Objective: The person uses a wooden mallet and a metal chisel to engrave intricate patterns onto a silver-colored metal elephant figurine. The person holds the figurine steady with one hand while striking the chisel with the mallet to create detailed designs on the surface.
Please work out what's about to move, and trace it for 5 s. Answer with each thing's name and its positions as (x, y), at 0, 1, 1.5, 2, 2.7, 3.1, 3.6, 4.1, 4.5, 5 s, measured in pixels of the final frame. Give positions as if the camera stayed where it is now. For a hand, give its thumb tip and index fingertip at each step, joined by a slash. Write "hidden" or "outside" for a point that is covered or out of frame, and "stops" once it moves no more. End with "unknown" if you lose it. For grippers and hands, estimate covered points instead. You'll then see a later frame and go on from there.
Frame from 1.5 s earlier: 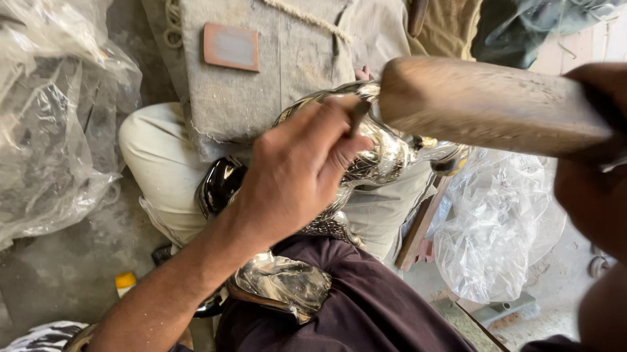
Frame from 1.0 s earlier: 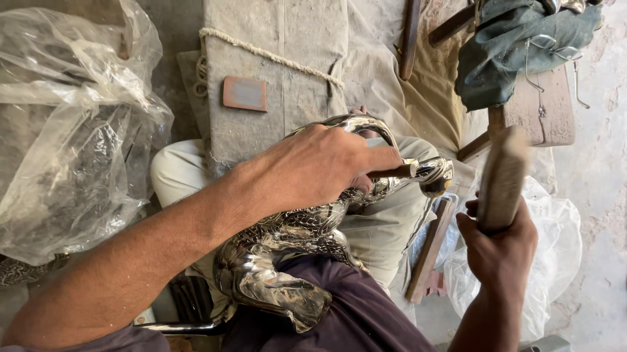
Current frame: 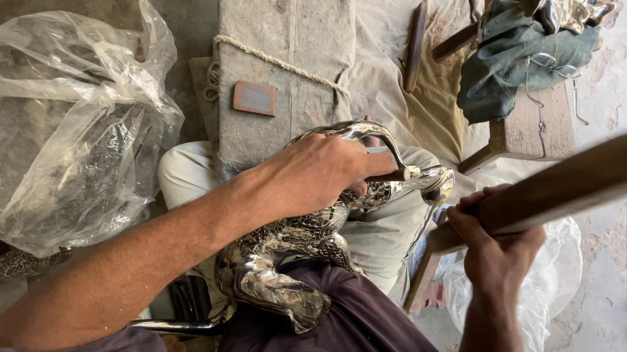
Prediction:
wooden mallet bar: (534, 198) (432, 152) (411, 189) (453, 136) (447, 138) (446, 136) (507, 76) (425, 107) (411, 128) (404, 179)
small metal chisel: (386, 176) hidden hidden (242, 176) (261, 183) (299, 148) (319, 147) (319, 155) (302, 157) (280, 161)
left hand: (358, 163)/(382, 155) (327, 184)/(321, 169) (328, 193)/(323, 178) (262, 175)/(253, 171) (282, 185)/(273, 181) (314, 157)/(306, 139) (330, 161)/(321, 135) (330, 167)/(321, 145) (328, 176)/(322, 160) (314, 187)/(288, 166)
right hand: (459, 214)/(483, 195) (464, 160)/(458, 130) (445, 183)/(429, 135) (417, 181)/(427, 163) (405, 178)/(410, 168) (405, 180)/(410, 168) (461, 155)/(479, 128) (456, 127)/(434, 75) (460, 134)/(420, 87) (441, 167)/(408, 119)

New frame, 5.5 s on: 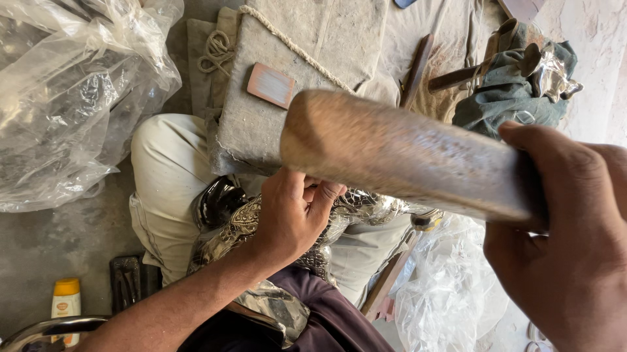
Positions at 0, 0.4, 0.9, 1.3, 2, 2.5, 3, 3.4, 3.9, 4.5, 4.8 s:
wooden mallet bar: (451, 168) (449, 160) (443, 159) (420, 161) (387, 140) (410, 134) (548, 138) (536, 157) (533, 147) (510, 131) (482, 144)
small metal chisel: hidden hidden hidden hidden hidden (337, 170) (359, 126) (380, 148) (398, 163) (385, 159) (391, 162)
left hand: (339, 181)/(328, 169) (327, 167)/(318, 157) (338, 180)/(329, 166) (342, 185)/(327, 181) (347, 186)/(337, 188) (356, 186)/(344, 178) (373, 148)/(361, 119) (389, 169)/(383, 144) (394, 180)/(401, 155) (377, 176)/(379, 158) (384, 177)/(395, 150)
right hand: (512, 193)/(520, 122) (510, 181)/(510, 114) (504, 185)/(502, 111) (488, 180)/(476, 107) (453, 146)/(425, 80) (477, 152)/(458, 87) (527, 183)/(556, 136) (516, 201)/(551, 164) (509, 186)/(528, 161) (488, 173)/(513, 138) (488, 168)/(514, 129)

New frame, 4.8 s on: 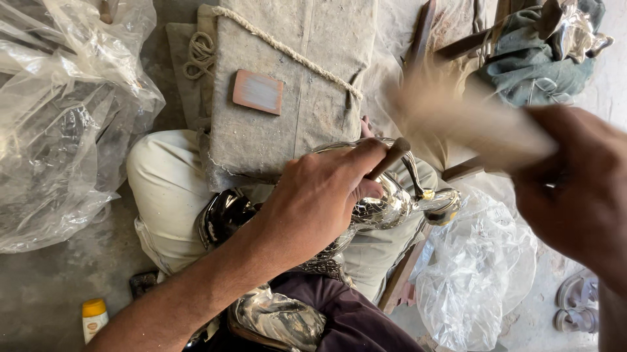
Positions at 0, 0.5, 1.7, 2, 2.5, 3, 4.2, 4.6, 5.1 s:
wooden mallet bar: (490, 129) (487, 139) (517, 191) (466, 259) (480, 231) (573, 178) (493, 193) (485, 209) (498, 236)
small metal chisel: (383, 163) (373, 166) (397, 189) (410, 227) (384, 153) (386, 170) (388, 175) (395, 177) (401, 178)
left hand: (377, 180)/(386, 150) (376, 186)/(375, 156) (379, 186)/(413, 174) (391, 205)/(415, 210) (389, 190)/(386, 159) (384, 204)/(385, 171) (384, 208)/(377, 182) (390, 209)/(389, 181) (412, 209)/(402, 188)
right hand: (498, 157)/(528, 109) (515, 159)/(523, 116) (474, 225)/(495, 216) (449, 268)/(472, 262) (441, 260)/(470, 247) (501, 220)/(547, 191) (510, 229)/(524, 201) (496, 241)/(520, 199) (465, 260)/(481, 252)

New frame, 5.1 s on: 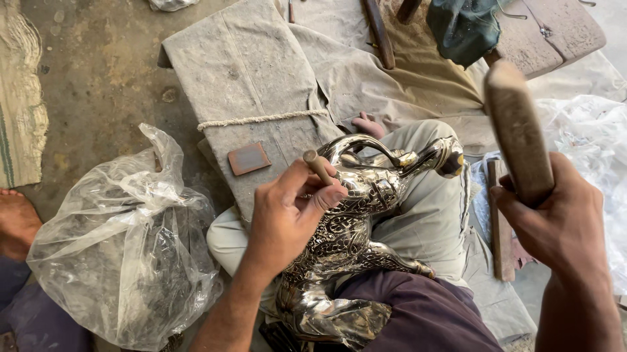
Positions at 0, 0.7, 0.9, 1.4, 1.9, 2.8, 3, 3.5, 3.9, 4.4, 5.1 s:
wooden mallet bar: (521, 142) (452, 150) (465, 148) (455, 216) (494, 170) (376, 158) (356, 196) (501, 158) (552, 176) (458, 197) (464, 154)
small metal chisel: (321, 172) (346, 177) (353, 179) (394, 205) (381, 181) hidden hidden (362, 189) (388, 193) (383, 199) hidden
left hand: (342, 190)/(334, 176) (345, 200)/(331, 191) (361, 195)/(356, 168) (377, 200)/(390, 193) (363, 187)/(378, 172) (336, 205)/(325, 199) (339, 210)/(326, 207) (367, 204)/(366, 175) (372, 204)/(390, 180) (369, 199)/(383, 185) (357, 210)/(348, 197)
right hand: (497, 187)/(516, 168) (456, 149)/(471, 125) (487, 159)/(501, 145) (445, 233)/(474, 226) (464, 190)/(487, 181) (428, 151)/(450, 124) (435, 171)/(437, 124) (473, 198)/(501, 177) (474, 201)/(487, 194) (464, 201)/(478, 183) (468, 148)/(475, 135)

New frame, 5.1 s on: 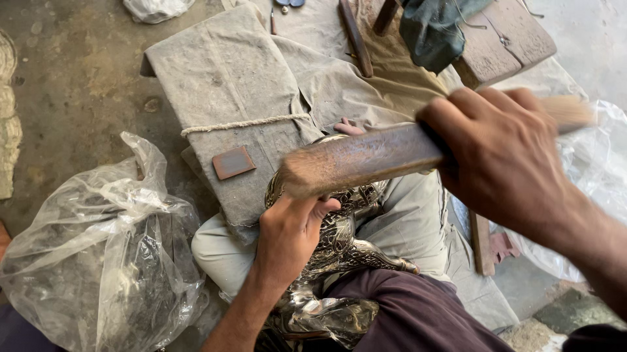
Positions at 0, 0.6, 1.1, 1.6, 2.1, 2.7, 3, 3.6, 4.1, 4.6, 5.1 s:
wooden mallet bar: (431, 145) (319, 241) (459, 178) (439, 214) (439, 215) (474, 221) (451, 230) (479, 225) (442, 232) (433, 221) (450, 220)
small metal chisel: hidden hidden hidden (370, 189) (377, 194) (381, 194) (383, 201) (384, 199) (382, 197) (382, 187) (384, 193)
left hand: (336, 205)/(327, 192) (312, 224)/(309, 217) (335, 207)/(333, 195) (358, 202)/(377, 176) (363, 208)/(372, 189) (363, 205)/(372, 189) (360, 207)/(373, 193) (355, 201)/(381, 192) (354, 200)/(391, 190) (367, 193)/(389, 180) (364, 198)/(384, 186)
right hand: (435, 140)/(439, 126) (370, 217)/(360, 182) (459, 172)/(471, 157) (430, 257)/(449, 209) (442, 240)/(447, 202) (446, 239)/(461, 217) (442, 242)/(457, 215) (437, 242)/(454, 221) (439, 240)/(456, 216) (445, 242)/(450, 205) (450, 228)/(478, 203)

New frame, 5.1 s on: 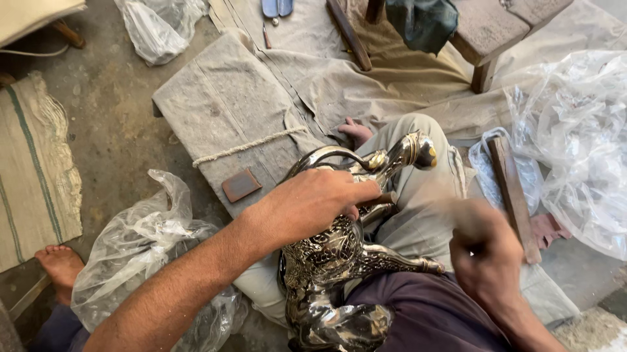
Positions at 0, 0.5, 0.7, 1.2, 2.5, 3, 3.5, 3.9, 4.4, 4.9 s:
wooden mallet bar: (460, 217) (467, 179) (479, 124) (331, 105) (326, 133) (356, 146) (392, 133) (396, 123) (326, 118) (336, 122)
small metal chisel: (375, 200) (283, 187) (265, 209) (281, 215) hidden hidden hidden hidden (299, 212) (305, 211)
left hand: (356, 208)/(374, 193) (300, 194)/(288, 170) (289, 209)/(272, 200) (299, 209)/(292, 212) (302, 214)/(287, 205) (324, 205)/(315, 195) (309, 207)/(295, 191) (318, 213)/(306, 205) (313, 212)/(304, 210) (322, 212)/(312, 206)
right hand: (462, 226)/(490, 196) (471, 213)/(479, 176) (479, 161)/(502, 122) (317, 107)/(301, 91) (332, 128)/(306, 114) (343, 155)/(321, 126) (378, 140)/(363, 124) (395, 116)/(368, 92) (356, 148)/(328, 116) (360, 161)/(330, 129)

